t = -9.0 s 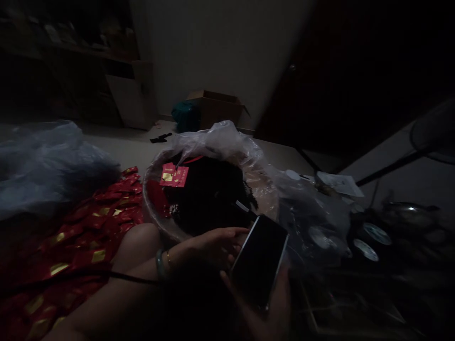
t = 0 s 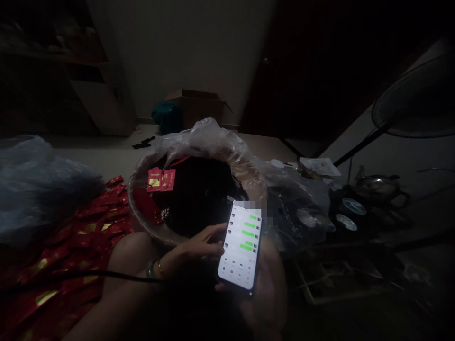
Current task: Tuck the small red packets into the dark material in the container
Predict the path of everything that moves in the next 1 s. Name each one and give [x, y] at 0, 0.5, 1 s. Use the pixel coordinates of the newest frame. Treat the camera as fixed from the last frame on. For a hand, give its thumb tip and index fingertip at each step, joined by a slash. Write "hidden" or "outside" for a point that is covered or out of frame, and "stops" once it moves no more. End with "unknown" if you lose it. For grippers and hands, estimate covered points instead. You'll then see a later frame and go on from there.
right hand: [256, 249]/[235, 239] [240, 256]/[240, 239] [241, 257]/[234, 243]

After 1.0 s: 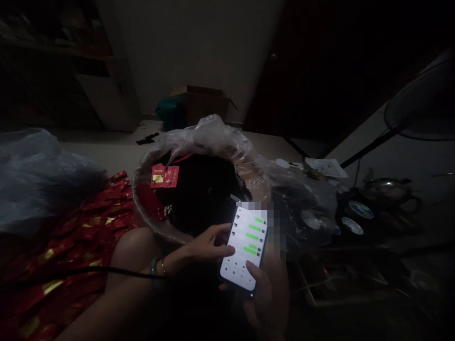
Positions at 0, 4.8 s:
left hand: [237, 254]/[246, 234] [232, 243]/[224, 245]
right hand: [245, 258]/[237, 243] [259, 248]/[238, 236]

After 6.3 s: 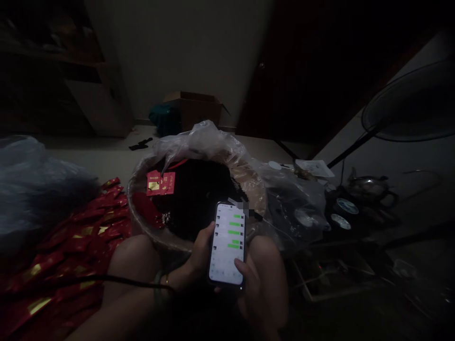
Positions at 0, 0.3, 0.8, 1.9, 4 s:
right hand: [232, 255]/[232, 235] [237, 253]/[232, 235] [254, 257]/[249, 242] [234, 262]/[222, 258] [234, 263]/[222, 255]

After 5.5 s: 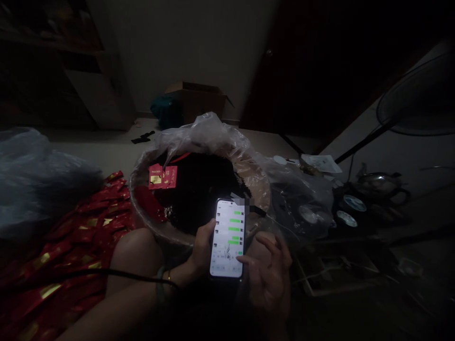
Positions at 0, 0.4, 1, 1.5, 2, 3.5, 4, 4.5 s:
right hand: [252, 262]/[238, 258] [251, 262]/[238, 257] [253, 264]/[238, 259] [238, 268]/[225, 264] [231, 272]/[218, 262] [254, 273]/[235, 268] [248, 272]/[233, 269] [255, 271]/[237, 265]

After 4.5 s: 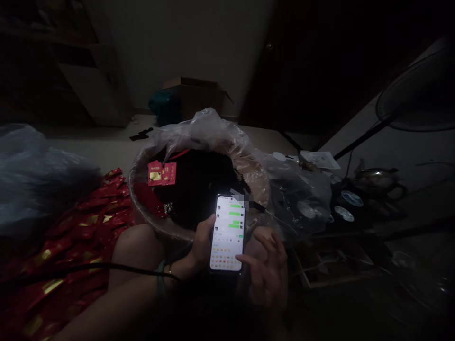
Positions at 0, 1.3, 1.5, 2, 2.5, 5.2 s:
left hand: [217, 213]/[230, 223] [218, 213]/[230, 224] [219, 213]/[232, 223] [218, 213]/[230, 224] [219, 214]/[231, 223] [157, 199]/[157, 194]
right hand: [254, 263]/[236, 258] [249, 267]/[233, 266] [243, 268]/[229, 267] [252, 264]/[235, 261] [256, 258]/[242, 239] unknown

